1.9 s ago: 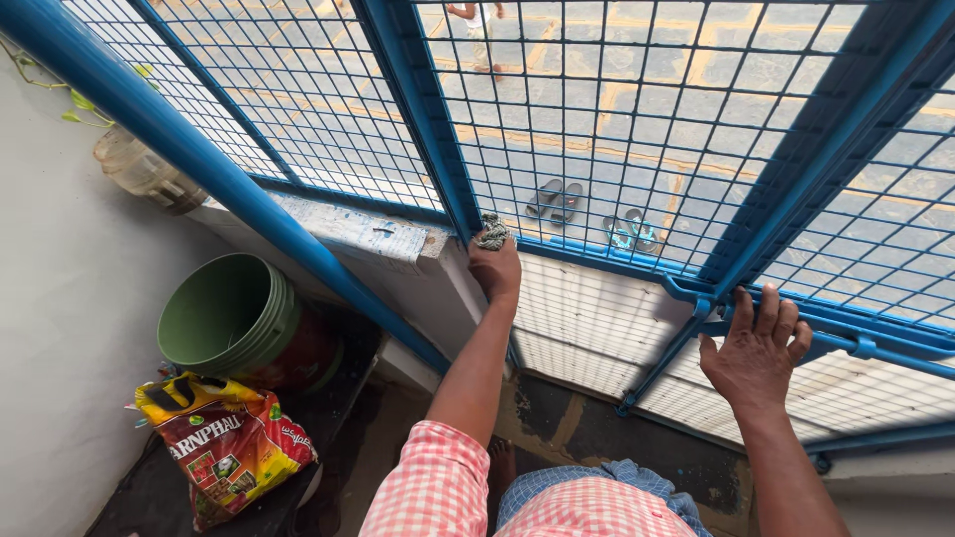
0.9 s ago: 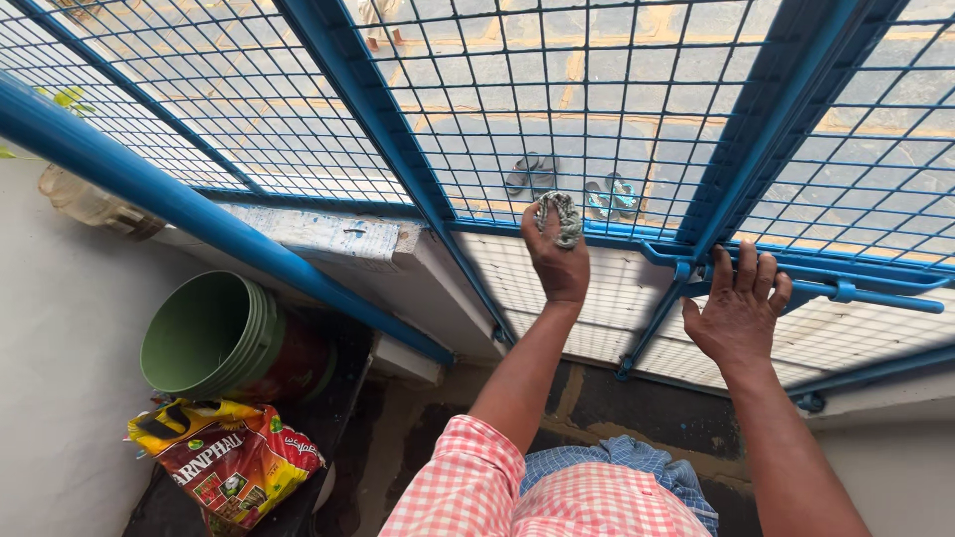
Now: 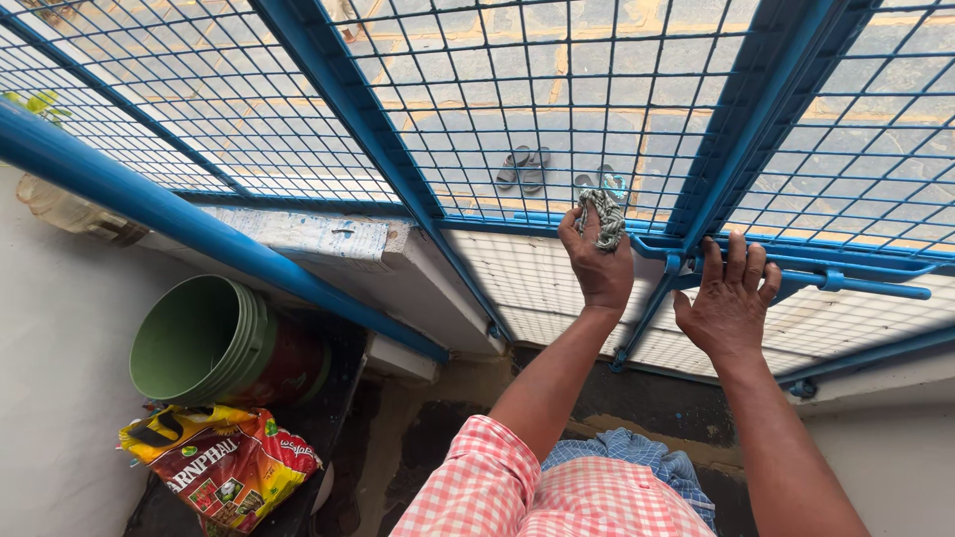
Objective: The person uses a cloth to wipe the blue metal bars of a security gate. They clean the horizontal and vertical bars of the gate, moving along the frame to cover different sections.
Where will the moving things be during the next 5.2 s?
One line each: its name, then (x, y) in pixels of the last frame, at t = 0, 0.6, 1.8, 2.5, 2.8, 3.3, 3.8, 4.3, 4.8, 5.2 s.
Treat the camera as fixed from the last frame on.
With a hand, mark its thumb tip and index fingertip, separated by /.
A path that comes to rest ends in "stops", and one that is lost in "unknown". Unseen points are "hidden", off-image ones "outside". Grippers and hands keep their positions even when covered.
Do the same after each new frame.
checkered cloth: (601, 218) (685, 232) (688, 213) (671, 208) (630, 213) (644, 219) (671, 214) (700, 206) (662, 221) (693, 229)
left hand: (622, 230)/(592, 200) (677, 243)/(690, 213) (673, 226)/(688, 190) (654, 220)/(674, 187) (619, 223)/(631, 195) (636, 228)/(645, 202) (662, 226)/(676, 193) (687, 216)/(701, 178) (671, 234)/(662, 195) (679, 237)/(688, 201)

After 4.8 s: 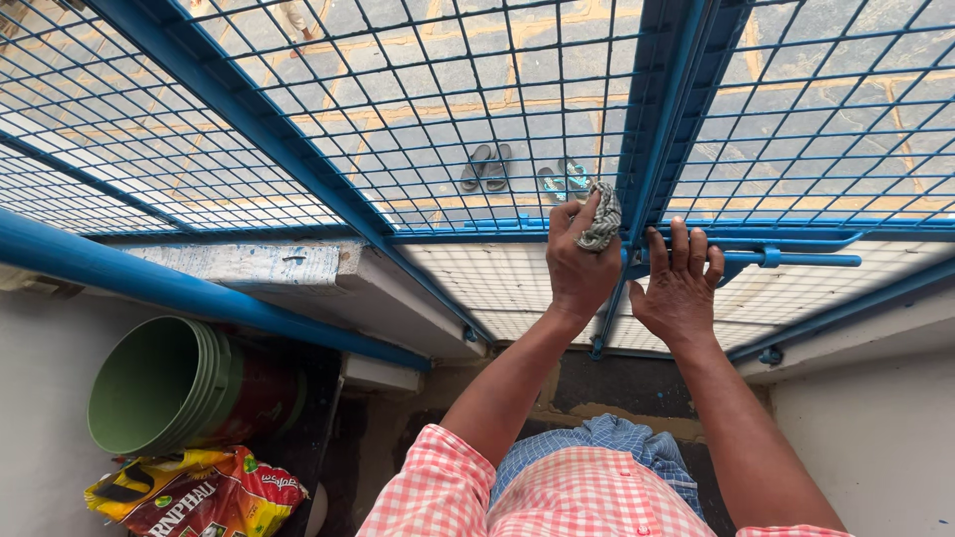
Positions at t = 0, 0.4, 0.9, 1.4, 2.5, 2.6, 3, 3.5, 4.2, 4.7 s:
checkered cloth: (601, 218) (633, 222) (624, 208) (637, 221) (619, 218) (618, 216) (601, 231) (618, 204) (610, 240) (617, 220)
left hand: (612, 229)/(598, 192) (622, 231)/(625, 195) (621, 221)/(612, 181) (626, 241)/(626, 195) (605, 236)/(614, 205) (607, 230)/(612, 205) (614, 231)/(601, 215) (632, 210)/(620, 180) (616, 253)/(609, 218) (626, 218)/(625, 212)

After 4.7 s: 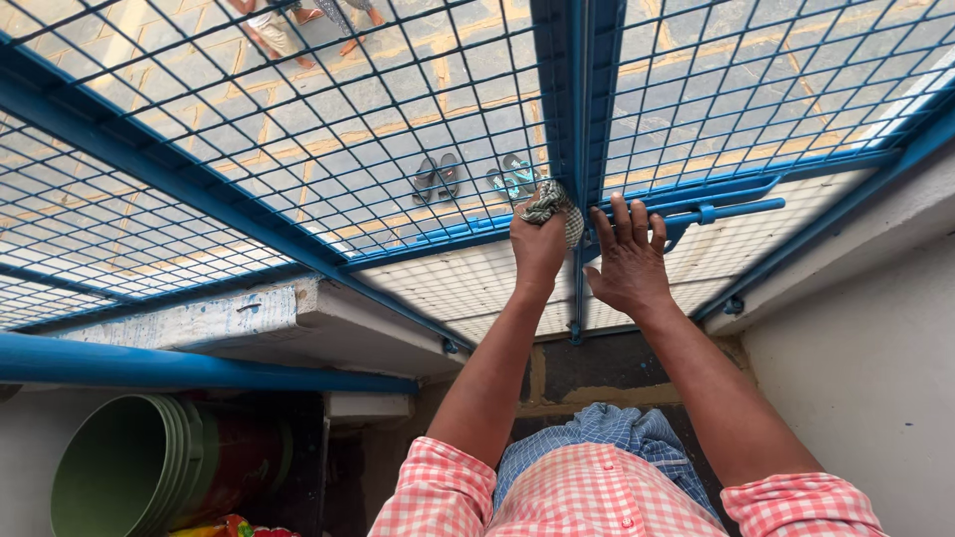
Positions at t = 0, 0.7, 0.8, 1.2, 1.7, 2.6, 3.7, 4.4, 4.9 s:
checkered cloth: (554, 207) (559, 205) (557, 208) (553, 219) (556, 225) (569, 218) (473, 226) (354, 264) (357, 294)
left hand: (561, 204)/(560, 197) (569, 213)/(554, 185) (559, 229)/(548, 189) (562, 231)/(558, 213) (562, 242)/(552, 210) (557, 230)/(562, 203) (466, 236)/(469, 215) (347, 271)/(345, 251) (356, 313)/(354, 298)
right hand: (592, 271)/(596, 210) (593, 272)/(599, 209) (595, 272)/(602, 209) (595, 272)/(600, 209) (596, 270)/(601, 208) (595, 271)/(604, 209) (601, 271)/(610, 207) (594, 273)/(608, 211) (574, 249)/(599, 194)

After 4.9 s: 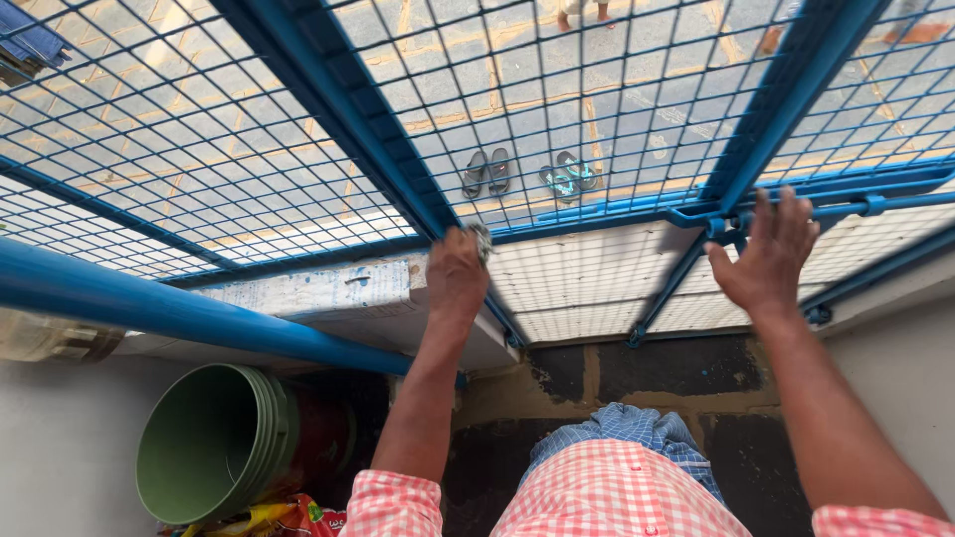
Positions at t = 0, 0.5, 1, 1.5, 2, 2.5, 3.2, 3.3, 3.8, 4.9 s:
checkered cloth: (476, 242) (492, 280) (475, 182) (455, 161) (457, 159) (445, 173) (448, 219) (455, 214) (435, 175) (474, 179)
left hand: (471, 259)/(471, 244) (474, 286)/(485, 267) (353, 282)/(337, 274) (198, 222)/(112, 230) (210, 220)/(131, 226) (219, 216)/(142, 220) (233, 221)/(174, 209) (236, 222)/(177, 208) (313, 247)/(283, 234) (455, 179)/(393, 104)
right hand: (709, 246)/(761, 194) (489, 306)/(487, 283) (476, 188)/(475, 176) (462, 176)/(448, 162) (469, 170)/(449, 159) (454, 178)/(436, 159) (458, 234)/(437, 207) (465, 231)/(444, 202) (443, 192)/(423, 157) (482, 191)/(463, 163)

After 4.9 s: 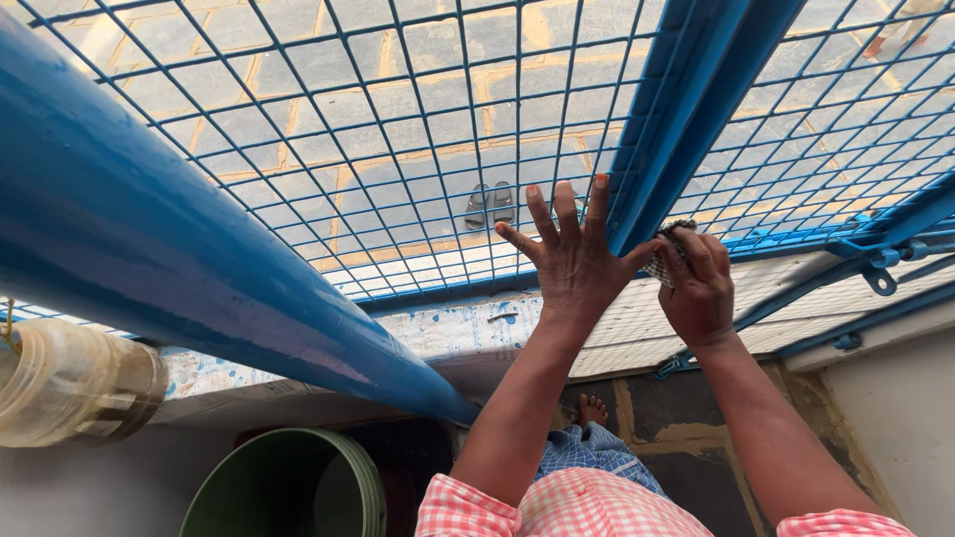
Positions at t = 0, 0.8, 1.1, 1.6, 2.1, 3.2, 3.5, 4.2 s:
checkered cloth: (668, 251) (706, 242) (687, 241) (711, 236) (750, 230) (784, 218) (804, 216) (835, 220)
left hand: (662, 257)/(599, 186) (660, 238)/(615, 185) (656, 236)/(619, 183) (649, 231)/(615, 181) (641, 230)/(613, 192) (641, 224)/(607, 194) stops
right hand: (673, 262)/(659, 236) (711, 256)/(703, 228) (696, 256)/(686, 228) (716, 253)/(709, 221) (756, 249)/(754, 215) (776, 230)/(803, 197) (796, 229)/(823, 197) (833, 229)/(858, 203)

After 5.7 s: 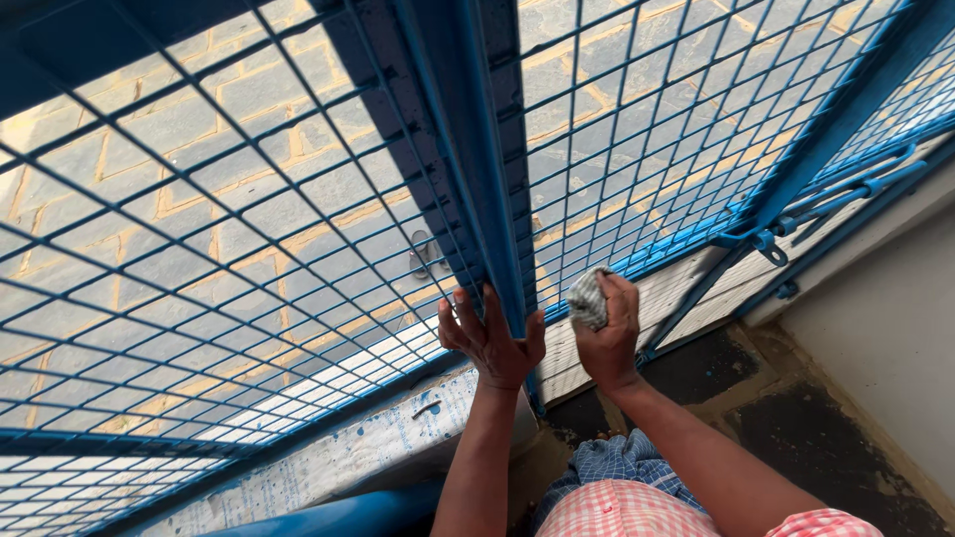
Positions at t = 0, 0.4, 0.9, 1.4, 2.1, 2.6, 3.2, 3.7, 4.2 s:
checkered cloth: (588, 298) (557, 323) (673, 268) (702, 257) (560, 335) (608, 284) (783, 220) (742, 217) (731, 229)
right hand: (578, 308)/(598, 276) (560, 332)/(543, 315) (688, 284)/(673, 259) (702, 266)/(713, 243) (563, 347)/(552, 320) (616, 291)/(598, 280) (789, 217)/(812, 200) (739, 219)/(753, 209) (725, 228)/(749, 210)

